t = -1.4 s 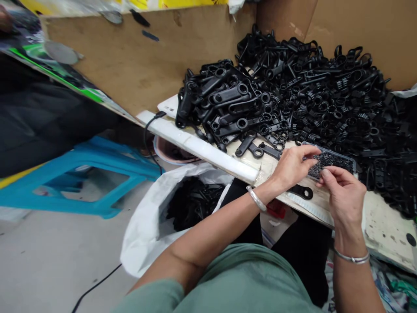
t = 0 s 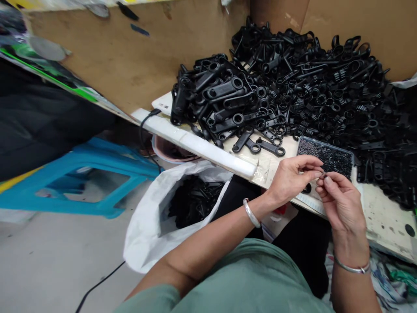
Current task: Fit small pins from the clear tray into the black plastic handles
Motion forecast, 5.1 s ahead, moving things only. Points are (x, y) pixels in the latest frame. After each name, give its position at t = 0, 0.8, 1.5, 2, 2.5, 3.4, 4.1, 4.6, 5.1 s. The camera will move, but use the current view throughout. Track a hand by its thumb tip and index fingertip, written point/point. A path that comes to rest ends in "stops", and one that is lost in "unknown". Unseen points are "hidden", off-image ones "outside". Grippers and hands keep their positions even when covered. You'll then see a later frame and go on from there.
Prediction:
black plastic handle: (306, 188) (303, 188) (301, 187) (300, 191) (295, 191) (292, 190) (290, 186) (301, 186) (307, 186)
small pin: (323, 174) (322, 176) (321, 179) (311, 194) (307, 191) hidden hidden hidden hidden
left hand: (322, 175)/(324, 166) (320, 179)/(322, 170) (306, 182)/(313, 176) (295, 194)/(298, 191) (298, 193)/(299, 191) (297, 192)/(300, 192) (298, 191)/(300, 189) (302, 196)/(307, 193) (301, 197)/(308, 194)
right hand: (325, 179)/(327, 175) (321, 178)/(323, 176) (322, 183)/(319, 180) (314, 197)/(311, 199) (307, 194)/(308, 196) (308, 192)/(311, 204) (313, 193)/(316, 185) (309, 191)/(315, 181) (307, 190)/(311, 180)

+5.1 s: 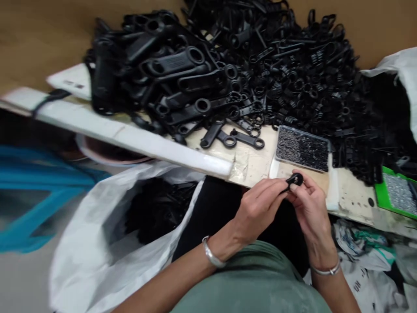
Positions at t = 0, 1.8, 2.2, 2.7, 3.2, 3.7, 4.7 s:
black plastic handle: (247, 139) (268, 143) (288, 176) stops
small pin: hidden hidden hidden hidden hidden (310, 159) (301, 150)
left hand: (286, 190)/(293, 188) (259, 139)/(264, 145) (282, 165)/(282, 173) (288, 143)/(285, 156) (291, 144)/(289, 154) (293, 145)/(289, 153) (298, 150)/(301, 150)
right hand: (291, 183)/(295, 172) (353, 165)/(353, 158) (310, 153)/(304, 151) (307, 151)/(303, 153) (311, 157)/(306, 157) (312, 160)/(309, 157) (301, 149)/(303, 147)

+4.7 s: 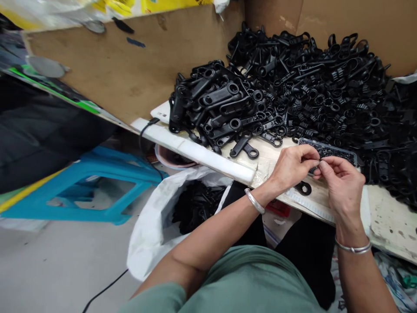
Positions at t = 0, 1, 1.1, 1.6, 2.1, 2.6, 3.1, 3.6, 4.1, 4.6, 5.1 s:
black plastic handle: (302, 187) (302, 187) (302, 187) (302, 187) (302, 187) (302, 187) (302, 187) (299, 186) (303, 190) (312, 195) (315, 196)
small pin: (319, 163) (328, 172) (330, 172) (329, 181) (328, 182) (326, 181) (324, 185) (322, 191) (320, 196) stops
left hand: (315, 162)/(319, 163) (317, 170)/(321, 161) (319, 171)/(321, 163) (337, 180)/(323, 172) (337, 184)/(323, 174) (329, 185)/(325, 178) (320, 187)/(328, 185) (289, 182)/(296, 180) (296, 189)/(301, 188) (306, 193)/(312, 190) (306, 191)/(309, 197)
right hand: (319, 161)/(321, 160) (326, 172)/(332, 168) (328, 174)/(332, 168) (332, 184)/(337, 180) (327, 184)/(333, 180) (325, 185)/(328, 179) (323, 187)/(322, 183) (323, 193)/(323, 191) (322, 197)/(319, 197) stops

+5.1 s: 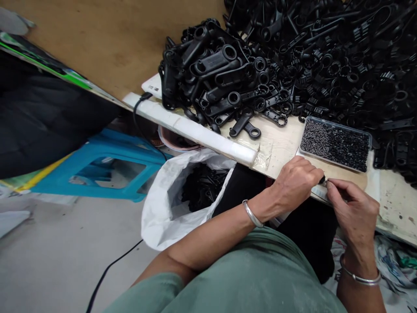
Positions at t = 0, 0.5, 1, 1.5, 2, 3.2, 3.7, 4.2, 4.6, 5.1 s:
black plastic handle: (321, 180) (321, 181) (315, 177) (313, 179) (314, 177) (314, 177) (313, 175) (313, 176) (319, 180) (320, 185)
left hand: (312, 174)/(314, 181) (312, 173)/(314, 181) (310, 179)/(315, 174) (305, 182)/(310, 177) (306, 182)/(312, 177) (304, 180)/(311, 178) (302, 179)/(310, 178) (303, 181)/(308, 179) (309, 190)/(313, 186) (308, 198)/(314, 197)
right hand: (329, 183)/(326, 184) (325, 182)/(320, 183) (329, 185)/(326, 185) (323, 184)/(319, 184) (316, 184)/(313, 182) (316, 180)/(316, 180) (315, 180)/(314, 187) (319, 180)/(321, 177) (316, 184)/(334, 172) (317, 189)/(332, 179)

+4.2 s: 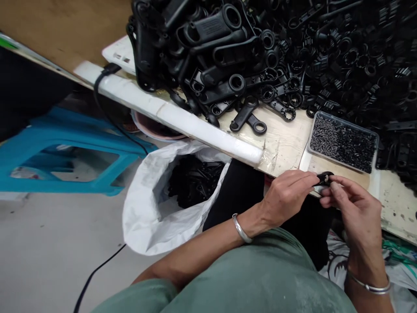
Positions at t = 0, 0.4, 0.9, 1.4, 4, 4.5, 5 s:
black plastic handle: (324, 178) (332, 184) (335, 190) (337, 193) hidden hidden hidden
black plastic handle: (242, 116) (242, 116) (242, 116) (242, 116) hidden (253, 118) (303, 146)
black plastic handle: (255, 123) (255, 123) (255, 123) (255, 123) (260, 126) (280, 133) (318, 174)
left hand: (315, 184)/(321, 182) (323, 195)/(328, 192) (323, 205)/(331, 205) (324, 207)/(333, 206) (255, 129)/(256, 130) (277, 136)/(278, 139) (313, 180)/(311, 173)
right hand: (329, 183)/(328, 177) (329, 189)/(343, 174) (330, 194)/(342, 182) (331, 196)/(341, 182) unknown

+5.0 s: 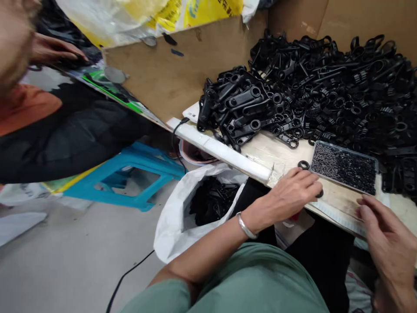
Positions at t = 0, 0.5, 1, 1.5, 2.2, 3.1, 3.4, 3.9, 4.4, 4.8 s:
black plastic handle: (302, 167) (302, 170) (289, 167) (304, 179) (300, 180) stops
black plastic handle: (317, 191) (311, 188) (301, 187) (314, 193) stops
black plastic handle: hidden hidden hidden hidden (290, 147) (295, 158) stops
left hand: (314, 197)/(313, 191) (304, 194)/(299, 181) (278, 173)/(288, 169) (293, 170)/(303, 171) (283, 153)/(293, 135) (283, 115)/(290, 120) (281, 116)/(282, 114) (286, 127)/(294, 123) (265, 129)/(280, 137) (266, 150)/(270, 153)

